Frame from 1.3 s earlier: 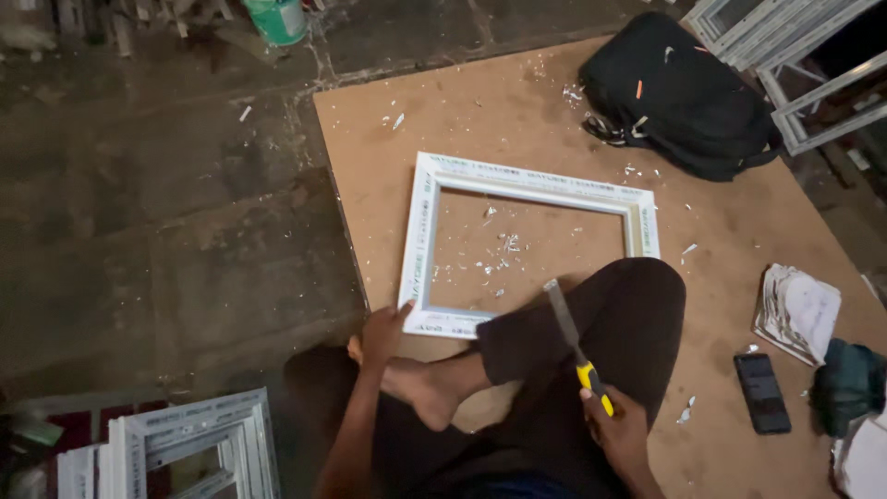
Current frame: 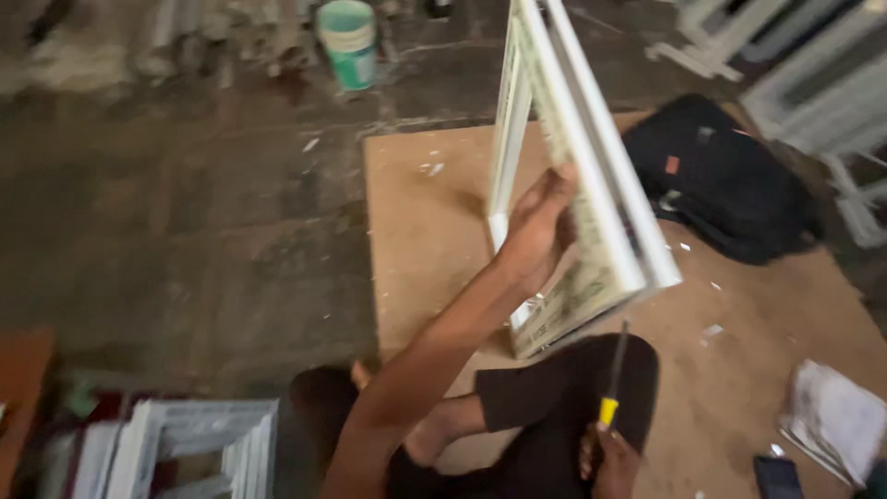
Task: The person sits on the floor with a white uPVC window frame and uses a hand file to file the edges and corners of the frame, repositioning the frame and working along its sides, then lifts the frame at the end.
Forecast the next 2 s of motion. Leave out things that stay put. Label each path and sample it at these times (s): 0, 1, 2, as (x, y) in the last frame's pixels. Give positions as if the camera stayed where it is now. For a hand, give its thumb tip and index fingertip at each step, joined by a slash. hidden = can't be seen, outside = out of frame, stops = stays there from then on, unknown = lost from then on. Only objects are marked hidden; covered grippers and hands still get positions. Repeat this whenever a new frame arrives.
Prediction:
white uPVC window frame: (571, 187) (621, 196) (572, 219)
yellow-and-black handled file: (610, 402) (608, 420) outside
left hand: (561, 170)/(588, 167) (666, 326)/(674, 290) (665, 287)/(632, 242)
right hand: (601, 421)/(588, 427) (598, 448)/(588, 472) (760, 485)/(821, 475)

